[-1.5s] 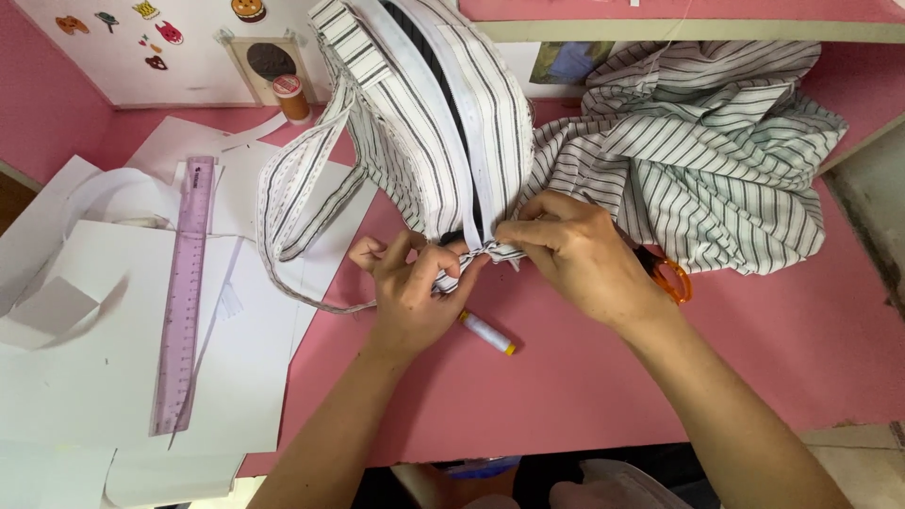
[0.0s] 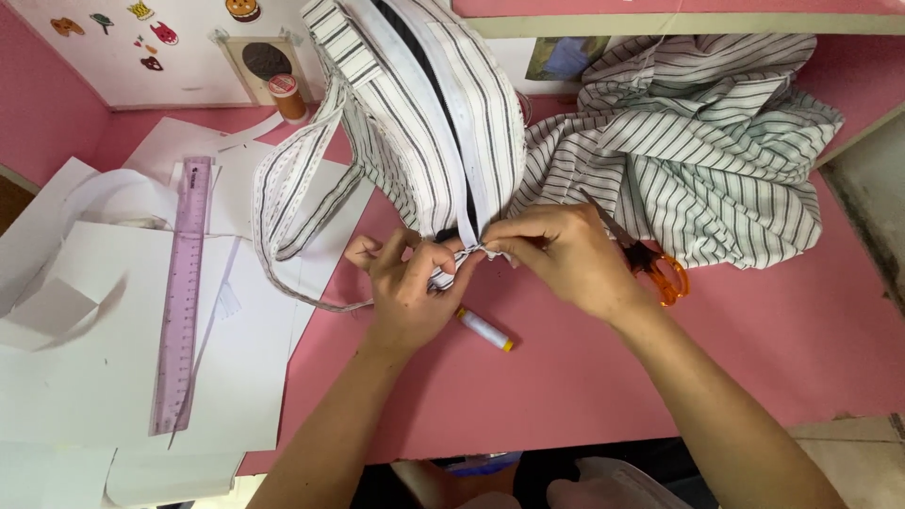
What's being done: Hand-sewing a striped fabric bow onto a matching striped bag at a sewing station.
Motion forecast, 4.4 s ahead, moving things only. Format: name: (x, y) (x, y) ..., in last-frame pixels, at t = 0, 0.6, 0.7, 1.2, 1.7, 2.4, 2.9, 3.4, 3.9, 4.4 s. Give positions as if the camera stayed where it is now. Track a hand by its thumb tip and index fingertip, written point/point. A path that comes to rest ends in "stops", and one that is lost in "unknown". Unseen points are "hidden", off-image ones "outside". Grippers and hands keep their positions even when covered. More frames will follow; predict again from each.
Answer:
striped fabric bow: (471, 254) (472, 254) (472, 253) (452, 267) (455, 264) (476, 250) (478, 251) (467, 258) (479, 252) (461, 259)
sewing needle with thread: (481, 245) (485, 240) (486, 236) hidden hidden (494, 237) (490, 267) (495, 284) (503, 226) (487, 253)
right hand: (498, 241)/(480, 230) (491, 236)/(491, 220) (494, 237)/(498, 217) (475, 246)/(482, 255) (484, 237)/(483, 236) (500, 235)/(495, 234) (500, 280)/(500, 247) (524, 309)/(491, 309) (524, 202)/(512, 202) (498, 258)/(480, 273)

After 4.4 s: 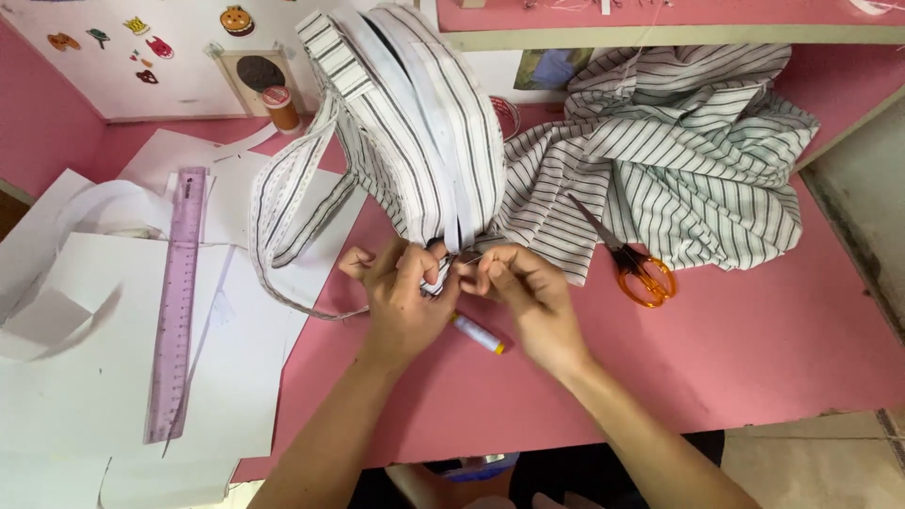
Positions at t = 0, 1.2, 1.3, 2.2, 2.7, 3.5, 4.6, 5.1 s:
sewing needle with thread: (474, 260) (486, 253) (485, 246) (479, 239) (475, 240) (478, 244) (471, 245) hidden
left hand: (448, 255)/(427, 289) (463, 249)/(433, 284) (456, 249)/(429, 281) (461, 249)/(432, 283) (463, 246)/(431, 284) (462, 246)/(432, 285) (465, 245)/(433, 283) (449, 249)/(433, 283)
right hand: (485, 265)/(468, 279) (501, 256)/(490, 255) (509, 249)/(491, 242) (503, 235)/(487, 236) (504, 237)/(479, 240) (494, 242)/(477, 238) (485, 245)/(476, 243) (463, 257)/(463, 265)

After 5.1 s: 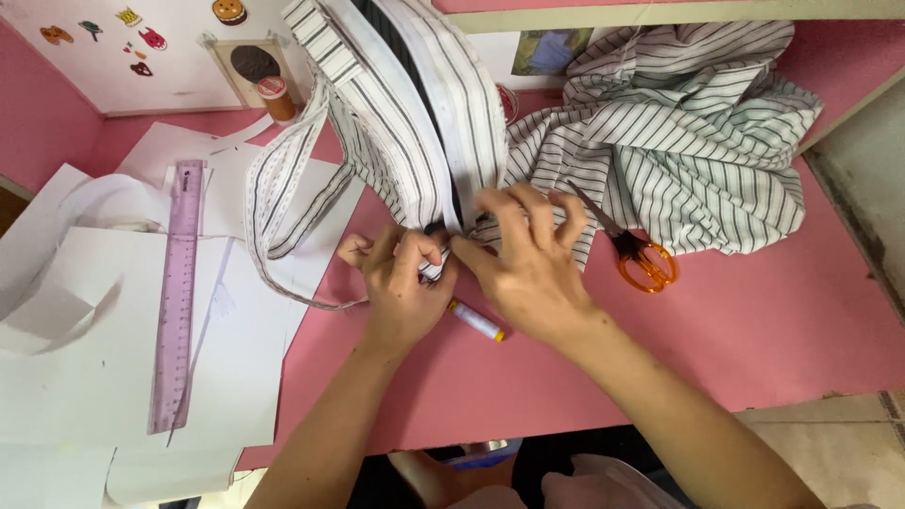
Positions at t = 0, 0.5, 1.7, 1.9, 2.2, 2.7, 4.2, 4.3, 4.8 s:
striped fabric bow: (441, 260) (429, 268) (461, 241) (463, 242) (461, 243) (459, 242) (457, 251) stops
sewing needle with thread: hidden hidden (502, 221) (498, 224) (487, 228) (479, 237) (467, 273) (478, 244) (474, 244)
left hand: (448, 236)/(432, 270) (439, 242)/(426, 267) (460, 236)/(425, 268) (458, 237)/(427, 270) (459, 238)/(429, 270) (456, 240)/(426, 267) (453, 241)/(426, 279) (468, 241)/(434, 278) (463, 239)/(433, 273)
right hand: (462, 244)/(462, 252) (453, 236)/(453, 238) (515, 219)/(512, 220) (510, 226)/(509, 227) (501, 229)/(501, 230) (490, 244)/(489, 240) (494, 286)/(462, 285) (507, 244)/(479, 241) (489, 235)/(474, 238)

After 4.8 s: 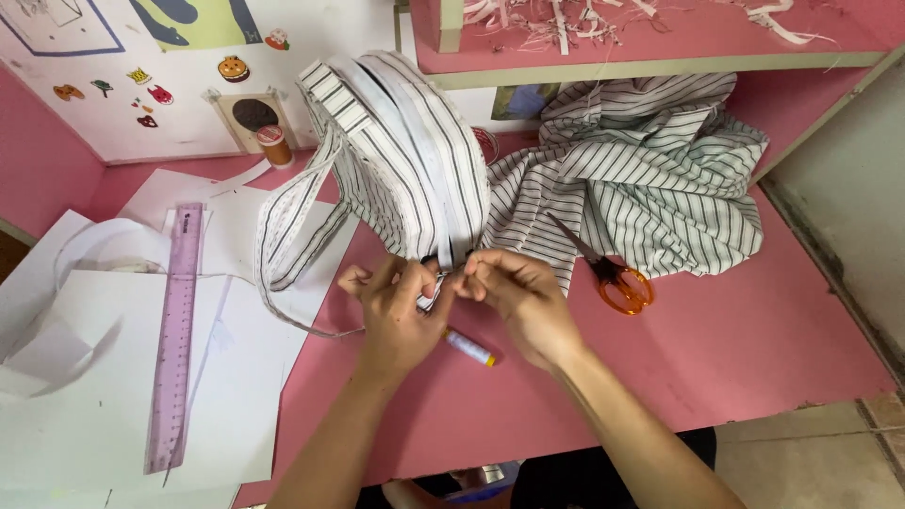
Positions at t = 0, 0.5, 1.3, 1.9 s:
striped zippered bag: (402, 163) (405, 161) (394, 185) (394, 185)
striped fabric bow: (441, 283) (468, 271) (454, 290) (454, 290)
sewing needle with thread: (462, 274) (469, 278) (440, 325) (455, 357)
orange-handled scissors: (604, 269) (604, 269) (618, 289) (634, 311)
left hand: (452, 270)/(426, 302) (461, 273)/(471, 276) (433, 330)/(436, 332) (450, 364)/(453, 368)
right hand: (476, 265)/(463, 269) (509, 312)/(508, 312) (641, 329)/(642, 296) (644, 325)/(657, 313)

